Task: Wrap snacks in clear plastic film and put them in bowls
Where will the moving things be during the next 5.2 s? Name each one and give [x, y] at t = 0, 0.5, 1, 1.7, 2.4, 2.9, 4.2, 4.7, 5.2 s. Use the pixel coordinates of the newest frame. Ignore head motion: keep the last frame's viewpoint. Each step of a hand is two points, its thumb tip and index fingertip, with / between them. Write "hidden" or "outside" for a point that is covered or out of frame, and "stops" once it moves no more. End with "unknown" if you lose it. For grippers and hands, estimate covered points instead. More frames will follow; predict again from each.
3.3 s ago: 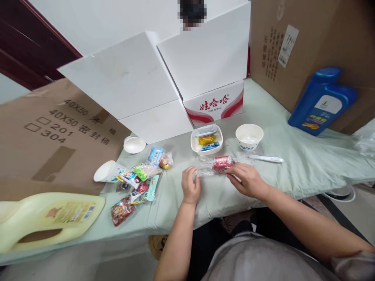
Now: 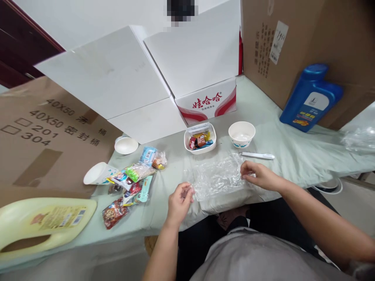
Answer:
clear plastic film sheet: [216, 176] [214, 175] [216, 176] [215, 180] [217, 183] [214, 183] [226, 185] [225, 181] [224, 180]
left hand: [192, 189]/[190, 186] [192, 176]/[188, 169] [221, 190]/[219, 173] [201, 209]/[197, 190] [190, 184]/[191, 182] [214, 189]/[214, 181] [229, 200]/[233, 194] [226, 204]/[230, 189] [226, 196]/[229, 194]
right hand: [244, 177]/[242, 175] [236, 161]/[233, 158] [237, 157]/[235, 154] [242, 200]/[234, 178] [243, 173]/[243, 175] [227, 202]/[220, 180] [217, 172]/[214, 171] [218, 165]/[219, 165] [218, 165]/[220, 164]

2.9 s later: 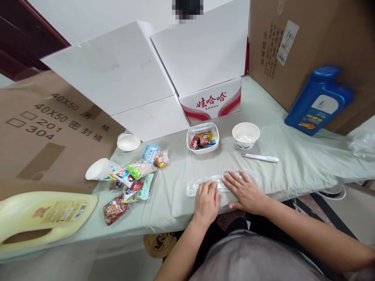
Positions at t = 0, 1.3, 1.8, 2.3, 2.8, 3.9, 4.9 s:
clear plastic film sheet: [216, 184] [227, 186] [226, 182] [225, 181] [223, 178] [222, 172] [241, 135]
left hand: [215, 190]/[216, 182] [231, 202]/[235, 195] [227, 206]/[231, 190] [228, 197]/[231, 195] [218, 198]/[225, 192] [215, 170]/[213, 164] [209, 169]/[209, 170]
right hand: [228, 204]/[222, 181] [219, 173]/[216, 172] [220, 166]/[221, 165] [220, 166]/[222, 165] [224, 180]/[222, 179] [225, 171]/[225, 165] [244, 135]/[242, 137]

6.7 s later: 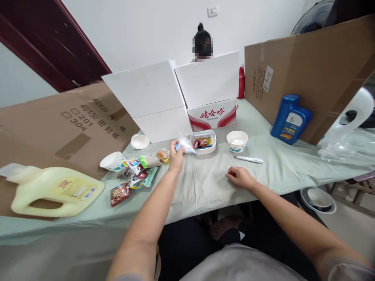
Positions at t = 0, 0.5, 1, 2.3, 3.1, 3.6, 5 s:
light blue snack packet: [178, 151] [214, 168] [214, 166] [218, 166] [212, 166] [212, 167] [203, 132]
clear plastic film sheet: [179, 151] [214, 168] [214, 166] [210, 165] [211, 167] [208, 171] [211, 160]
right hand: [228, 175]/[229, 177] [227, 176]/[229, 177] [249, 160]/[244, 159] [223, 166]/[219, 163] [224, 163]/[221, 158] [231, 170]/[225, 175] [216, 180]/[214, 166]

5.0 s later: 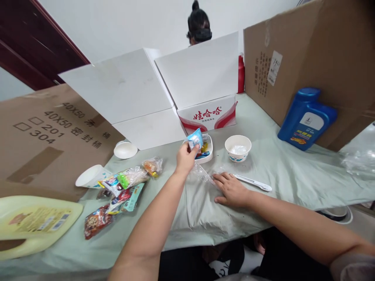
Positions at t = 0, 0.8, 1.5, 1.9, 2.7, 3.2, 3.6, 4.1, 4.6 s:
light blue snack packet: [195, 140] [207, 144] stops
clear plastic film sheet: [207, 176] [206, 187] [202, 192] [201, 193] [204, 193] [200, 191] [201, 186] [209, 188] [200, 190]
left hand: [197, 145]/[196, 146] [203, 195]/[202, 191] [189, 202]/[195, 193] [196, 189]/[196, 177] [186, 223]/[188, 225] [180, 192]/[180, 189] [180, 174]/[177, 169] [211, 201]/[213, 185] [184, 186]/[181, 173]
right hand: [214, 201]/[211, 181] [216, 207]/[215, 178] [231, 204]/[228, 209] [216, 195]/[211, 181] [239, 208]/[237, 210] [228, 187]/[226, 190] [226, 175]/[226, 172] [238, 169]/[238, 168] [218, 210]/[213, 184]

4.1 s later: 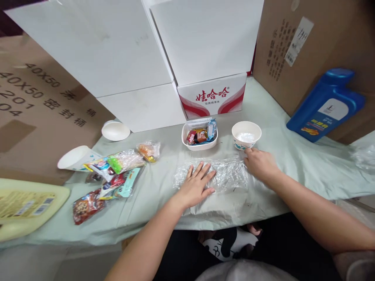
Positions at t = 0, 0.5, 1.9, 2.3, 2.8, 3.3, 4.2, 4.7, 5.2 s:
clear plastic film sheet: [213, 176] [202, 177] [205, 169] [202, 169] [206, 168] [223, 187] [225, 177] [221, 176] [222, 178]
left hand: [213, 189]/[216, 173] [184, 172]/[181, 159] [176, 171]/[177, 170] [178, 166]/[175, 160] [204, 181]/[201, 167] [221, 195]/[224, 185] [223, 203]/[224, 202] [218, 195]/[221, 193] [211, 179]/[222, 179]
right hand: [243, 158]/[243, 156] [221, 198]/[215, 172] [232, 162]/[233, 162] [224, 165]/[226, 159] [226, 191]/[220, 171] [240, 203]/[235, 207] [231, 174]/[224, 164] [221, 166]/[216, 156] [222, 164]/[219, 158]

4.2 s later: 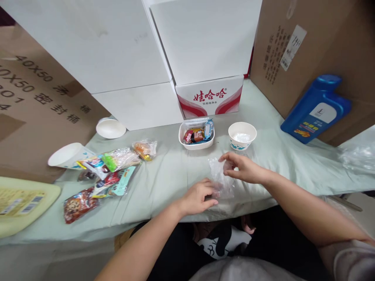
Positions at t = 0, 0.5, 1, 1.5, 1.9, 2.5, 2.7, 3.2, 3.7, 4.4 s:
left hand: [218, 202]/[219, 201] [213, 194]/[216, 192] [207, 178]/[218, 178] [208, 176]/[214, 176] [207, 176]/[214, 174] [214, 179]/[220, 172] [216, 181]/[219, 172] [208, 181]/[218, 173] [212, 178]/[215, 175] [210, 179]/[213, 179]
right hand: [226, 173]/[220, 163] [217, 165]/[212, 156] [218, 164]/[215, 158] [220, 174]/[214, 169] [222, 179]/[212, 173] [224, 191]/[223, 192] [219, 202]/[219, 200] [220, 184]/[214, 184] [220, 168]/[218, 167] [219, 182]/[218, 183]

